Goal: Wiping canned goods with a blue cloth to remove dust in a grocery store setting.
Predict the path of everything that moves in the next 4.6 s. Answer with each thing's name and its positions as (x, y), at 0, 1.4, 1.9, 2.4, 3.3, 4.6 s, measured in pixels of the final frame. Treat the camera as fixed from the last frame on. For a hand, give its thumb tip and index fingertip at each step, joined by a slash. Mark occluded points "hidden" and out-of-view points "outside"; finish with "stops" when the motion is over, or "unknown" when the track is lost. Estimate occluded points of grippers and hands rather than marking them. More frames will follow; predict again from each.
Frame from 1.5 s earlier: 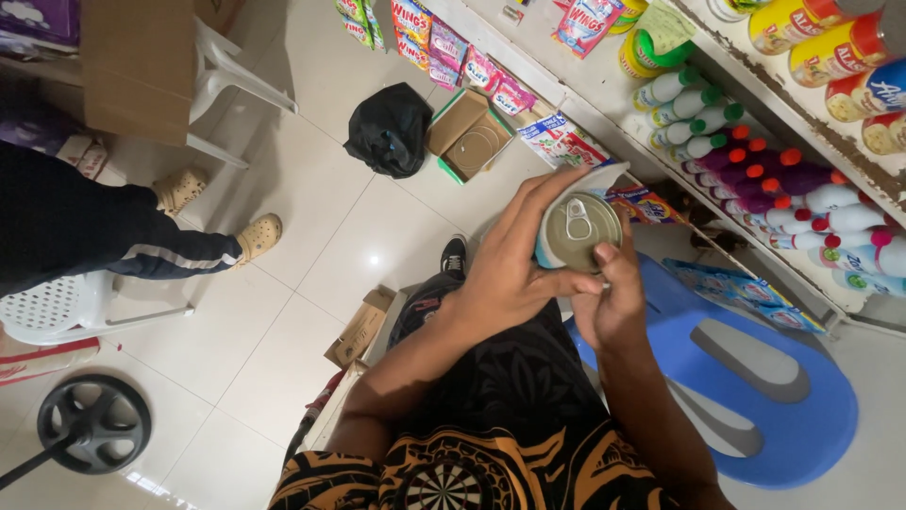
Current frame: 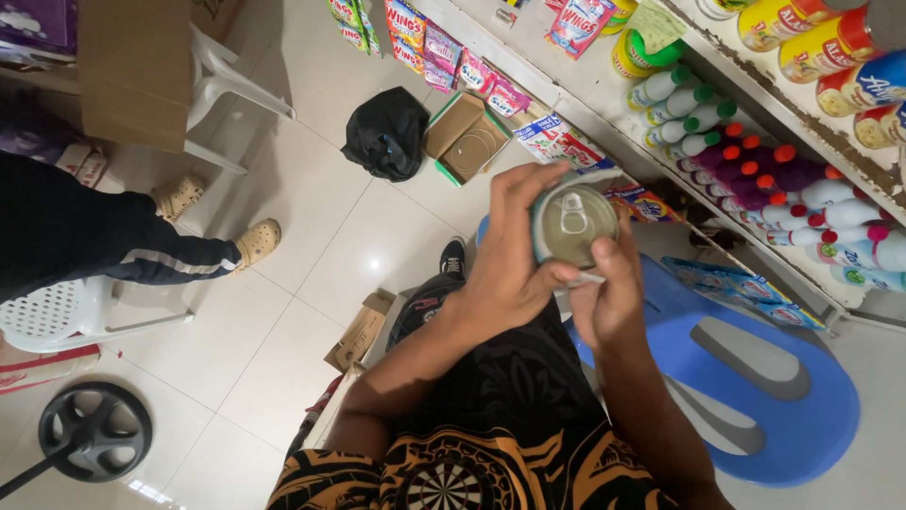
yellow pull-tab can: (575, 229) (579, 245) (577, 260) (573, 246) (555, 265) (567, 265)
blue and grey cloth: (539, 224) (539, 241) (549, 234) (535, 226) (522, 242) (533, 248)
left hand: (576, 279)/(563, 160) (592, 292)/(580, 181) (576, 305)/(580, 188) (605, 277)/(558, 177) (569, 299)/(554, 201) (595, 307)/(574, 204)
right hand: (599, 239)/(591, 199) (609, 248)/(587, 206) (610, 267)/(577, 215) (605, 259)/(582, 187) (573, 294)/(562, 216) (601, 280)/(590, 176)

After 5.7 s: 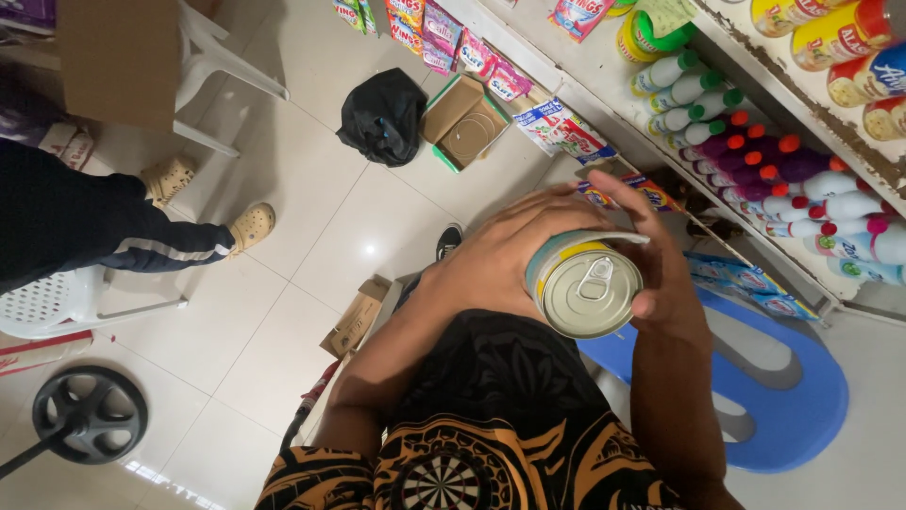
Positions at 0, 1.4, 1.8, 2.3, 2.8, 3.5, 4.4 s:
yellow pull-tab can: (583, 283) (557, 286) (575, 273) (576, 268) (589, 262) (592, 255) (601, 255)
blue and grey cloth: (545, 252) (564, 265) (538, 255) (542, 263) (560, 244) (552, 247) (562, 257)
left hand: (589, 324)/(600, 218) (588, 331)/(597, 231) (589, 325)/(588, 215) (607, 324)/(601, 211) (608, 314)/(606, 205) (595, 312)/(599, 196) (603, 308)/(600, 196)
right hand: (641, 320)/(600, 177) (600, 286)/(577, 190) (617, 294)/(586, 187) (607, 279)/(584, 186) (620, 274)/(597, 186) (626, 265)/(592, 181) (629, 268)/(612, 176)

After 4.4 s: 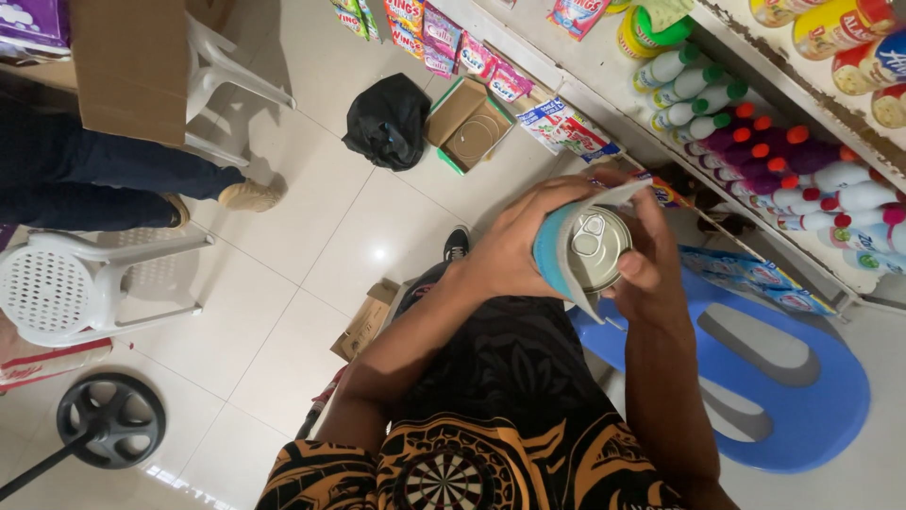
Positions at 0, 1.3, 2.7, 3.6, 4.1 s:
yellow pull-tab can: (595, 248) (561, 225) (588, 287) (602, 231) (585, 233)
blue and grey cloth: (555, 251) (522, 250) (541, 284) (555, 243) (536, 234)
left hand: (598, 301)/(590, 188) (589, 268)/(545, 166) (574, 324)/(599, 234) (585, 322)/(574, 169) (576, 283)/(580, 172)
right hand: (622, 260)/(604, 167) (595, 240)/(584, 188) (630, 300)/(584, 192) (644, 247)/(608, 200) (623, 258)/(594, 205)

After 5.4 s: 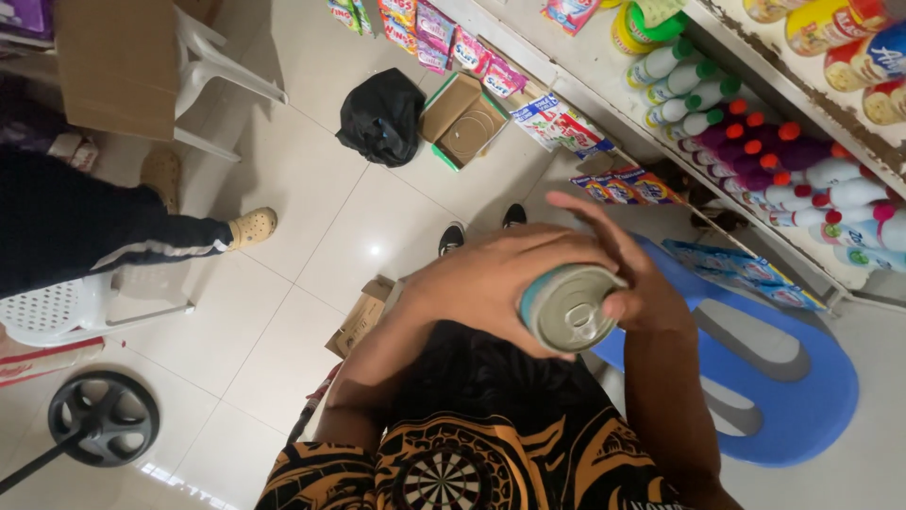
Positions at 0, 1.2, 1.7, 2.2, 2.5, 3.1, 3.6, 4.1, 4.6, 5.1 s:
yellow pull-tab can: (575, 306) (585, 241) (574, 278) (564, 327) (575, 284) (555, 315) (570, 300) (572, 262) (563, 304) (558, 249)
blue and grey cloth: (534, 297) (544, 238) (529, 272) (522, 312) (530, 278) (512, 300) (526, 293) (527, 256) (508, 288) (502, 231)
left hand: (559, 354)/(603, 264) (607, 296)/(580, 181) (577, 334)/(597, 224) (532, 394)/(611, 295) (566, 351)/(592, 230) (550, 375)/(602, 265) (563, 361)/(601, 258) (590, 313)/(582, 202) (526, 371)/(597, 266) (475, 220)/(546, 169)
right hand: (603, 313)/(552, 201) (627, 253)/(602, 200) (616, 300)/(569, 197) (589, 341)/(524, 222) (608, 323)/(570, 182) (596, 345)/(551, 206) (596, 320)/(552, 213) (590, 298)/(580, 195) (611, 336)/(534, 212) (616, 249)/(581, 201)

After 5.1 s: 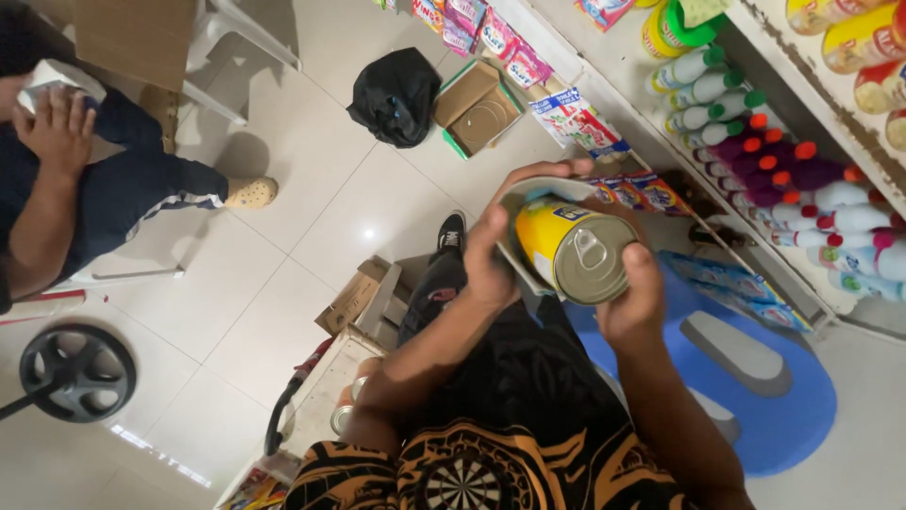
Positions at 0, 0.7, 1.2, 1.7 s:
yellow pull-tab can: (573, 248) (566, 267) (596, 236) (560, 227)
blue and grey cloth: (518, 227) (511, 222) (508, 249) (482, 240)
left hand: (492, 215)/(567, 164) (479, 185)/(546, 167) (483, 185)/(544, 173) (438, 167)/(538, 150)
right hand: (633, 251)/(599, 198) (520, 306)/(612, 230) (557, 271)/(648, 199) (507, 262)/(602, 180)

